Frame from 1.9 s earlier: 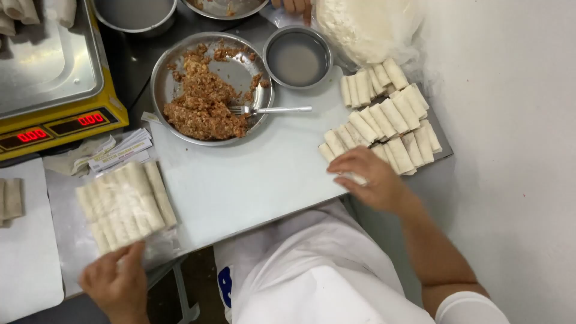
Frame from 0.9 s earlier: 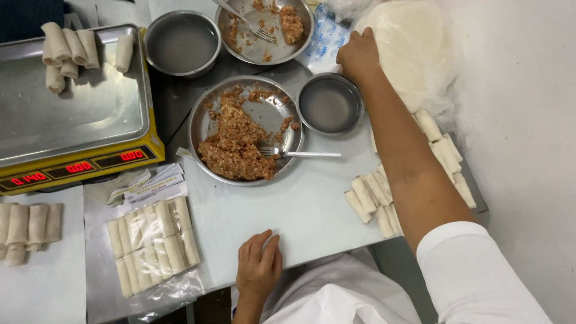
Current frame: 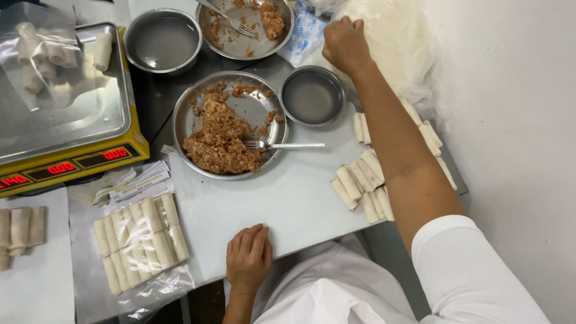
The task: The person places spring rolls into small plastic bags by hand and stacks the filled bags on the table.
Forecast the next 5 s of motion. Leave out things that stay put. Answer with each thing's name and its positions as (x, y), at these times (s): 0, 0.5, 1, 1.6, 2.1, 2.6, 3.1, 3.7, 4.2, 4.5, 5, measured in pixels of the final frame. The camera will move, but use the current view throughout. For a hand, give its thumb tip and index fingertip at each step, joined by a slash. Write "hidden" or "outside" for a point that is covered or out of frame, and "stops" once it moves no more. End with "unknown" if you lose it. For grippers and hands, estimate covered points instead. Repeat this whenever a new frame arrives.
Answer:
small clear plastic bag: hidden (309, 153) (326, 199) (262, 231) (258, 237) stops
bunch of four spring rolls: hidden hidden hidden hidden hidden (347, 170) (328, 213) (328, 207) (325, 228) (351, 226) (364, 221)
left hand: (261, 237)/(266, 230) (316, 224)/(288, 187) (309, 231)/(287, 202) (312, 239)/(291, 202) (377, 181)/(396, 166) (339, 155)/(349, 151) (330, 204)/(331, 192) (328, 197)/(326, 187) (324, 217)/(325, 204) (356, 217)/(356, 201) (368, 218)/(363, 196)
right hand: (329, 43)/(332, 39) (331, 175)/(336, 175) (344, 204)/(348, 211) (413, 202)/(418, 200) (430, 171)/(433, 164) (399, 161)/(401, 151) (368, 212)/(374, 203) (390, 164)/(398, 149) (370, 214)/(374, 213) (380, 228)/(381, 211) (366, 234)/(372, 209)

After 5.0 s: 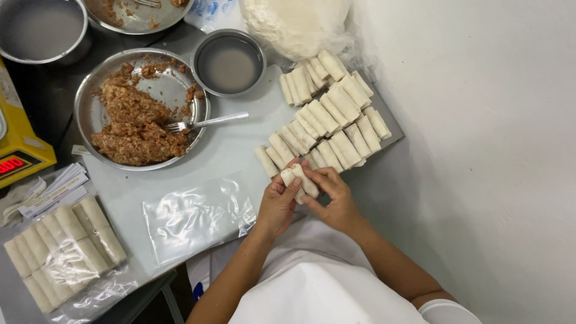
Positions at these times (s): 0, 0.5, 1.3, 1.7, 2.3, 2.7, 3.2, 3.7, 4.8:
small clear plastic bag: (198, 217) (198, 217) (198, 217) (198, 217) (198, 217) (198, 217) (198, 217) (201, 214) (208, 198)
bunch of four spring rolls: (300, 183) (280, 184) (286, 173) (287, 177) (291, 176) (284, 184) (282, 189) (292, 182) (278, 205)
left hand: (302, 178)/(298, 158) (294, 169)/(289, 170) (300, 162)/(296, 150) (302, 170)/(297, 154) (304, 171)/(298, 156) (299, 184)/(294, 161) (296, 190)/(291, 155) (268, 206)/(237, 178) (243, 198)/(244, 193)
right hand: (303, 195)/(305, 168) (337, 115)/(343, 94) (321, 146)/(318, 143) (338, 114)/(336, 98) (311, 167)/(303, 151) (305, 177)/(296, 160) (291, 205)/(291, 167) (292, 200)/(298, 158) (281, 224)/(278, 188)

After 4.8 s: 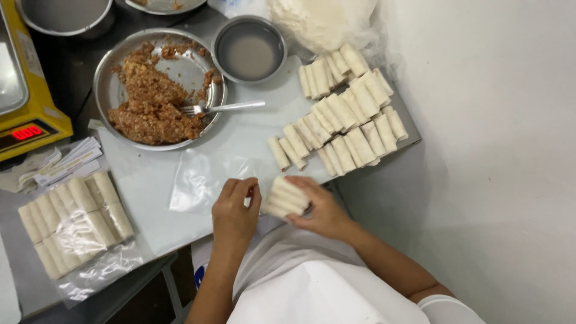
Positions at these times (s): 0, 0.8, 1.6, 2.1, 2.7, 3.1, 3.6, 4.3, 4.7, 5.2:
small clear plastic bag: (218, 184) (223, 200) (244, 162) (259, 183) (263, 188) (270, 209) (259, 201) (247, 193) (245, 192) (240, 190)
bunch of four spring rolls: (286, 198) (281, 208) (266, 176) (242, 180) (240, 181) (246, 208) (233, 193) (234, 190) (243, 192) (232, 191)
left hand: (253, 187)/(254, 183) (272, 200)/(274, 193) (295, 214)/(296, 218) (316, 237)/(320, 234) (289, 222)/(293, 208) (245, 206)/(252, 173) (262, 212)/(285, 208) (266, 218)/(241, 178) (254, 197)/(245, 170) (336, 129)/(348, 117)
right hand: (288, 218)/(288, 181) (270, 227)/(261, 197) (267, 199)/(276, 154) (249, 206)/(244, 152) (241, 211)/(256, 155) (253, 237)/(253, 188) (236, 218)/(231, 165) (350, 145)/(338, 135) (362, 56)/(364, 51) (377, 77)/(379, 61)

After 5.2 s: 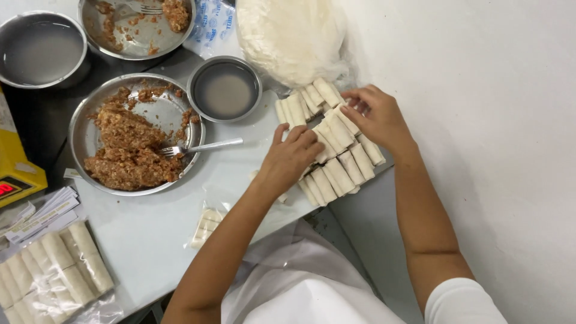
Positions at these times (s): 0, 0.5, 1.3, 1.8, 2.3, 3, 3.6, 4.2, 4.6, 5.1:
small clear plastic bag: (223, 225) (223, 225) (223, 225) (223, 225) (223, 225) (223, 225) (226, 228) (224, 231) (235, 229) (237, 224)
pair of spring rolls: hidden (273, 169) (290, 176) (284, 186) (275, 233) (231, 77) (305, 153) (278, 246) (287, 234) (251, 211)
left hand: (310, 159)/(320, 147) (273, 159)/(280, 149) (281, 168)/(285, 149) (276, 183)/(272, 158) (274, 245)/(265, 224) (291, 250)/(294, 232) (275, 230)/(276, 224) (270, 245)/(273, 237) (221, 244)/(218, 230) (223, 228)/(218, 210)
right hand: (343, 109)/(342, 95) (303, 147)/(303, 131) (297, 170)/(297, 156) (277, 207)/(287, 165) (276, 244)/(269, 220) (226, 78)/(232, 71) (303, 167)/(314, 141) (269, 256)/(264, 237) (289, 247)/(290, 226) (250, 228)/(256, 204)

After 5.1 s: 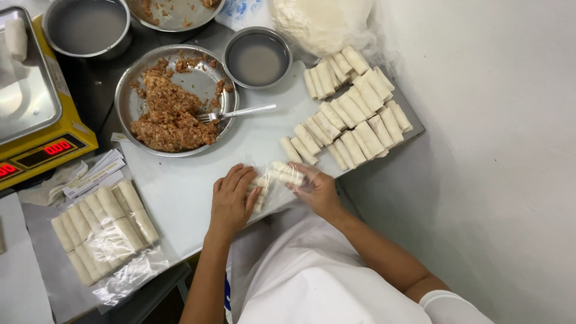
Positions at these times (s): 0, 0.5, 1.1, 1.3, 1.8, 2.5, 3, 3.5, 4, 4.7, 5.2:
small clear plastic bag: (272, 187) (266, 186) (272, 178) (271, 175) (272, 182) (267, 184) (269, 184) (270, 185) (270, 185) (273, 188) (272, 190)
bunch of four spring rolls: (256, 193) (240, 180) (240, 180) (240, 180) (246, 179) (243, 185) stops
pair of spring rolls: (287, 174) (278, 170) (267, 165) (253, 157) (253, 163) stops
left hand: (261, 189)/(255, 173) (296, 179)/(286, 154) (327, 178)/(330, 175) (330, 177)/(332, 178) (259, 202)/(238, 165) (252, 212)/(231, 173) (252, 211)/(231, 173) (252, 211)/(230, 173) (241, 208)/(228, 187) (267, 221)/(250, 185) (265, 223)/(248, 186)
right hand: (287, 189)/(291, 167) (283, 188)/(279, 174) (293, 182)/(287, 167) (292, 183)/(285, 167) (273, 192)/(270, 171) (280, 186)/(277, 181) (274, 189)/(281, 193) (272, 184)/(268, 179) (274, 204)/(266, 207) (275, 209)/(260, 211) (276, 208)/(263, 210)

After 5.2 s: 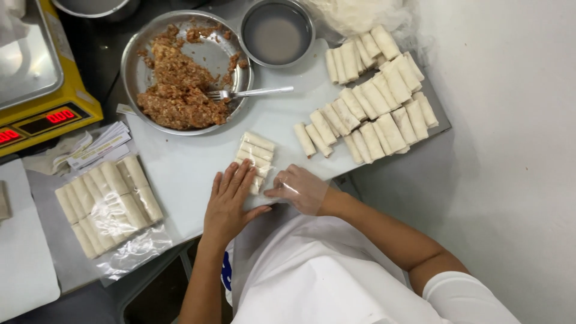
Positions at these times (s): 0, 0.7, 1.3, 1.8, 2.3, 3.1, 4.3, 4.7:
small clear plastic bag: (279, 176) (273, 174) (265, 165) stops
small handful of spring rolls: hidden hidden hidden hidden hidden (360, 69) (335, 137) (329, 160)
left hand: (269, 209)/(255, 169) (271, 211)/(250, 167) (225, 191)/(211, 154) (307, 132)/(309, 117) (379, 141)/(413, 134) (361, 65)/(363, 49) (356, 126)/(357, 118) (349, 154)/(338, 151)
right hand: (281, 194)/(268, 195) (305, 142)/(293, 126) (272, 183)/(255, 140) (403, 129)/(402, 127) (428, 94)/(449, 52) (416, 83)/(423, 65) (359, 167)/(357, 134) (425, 114)/(429, 100)

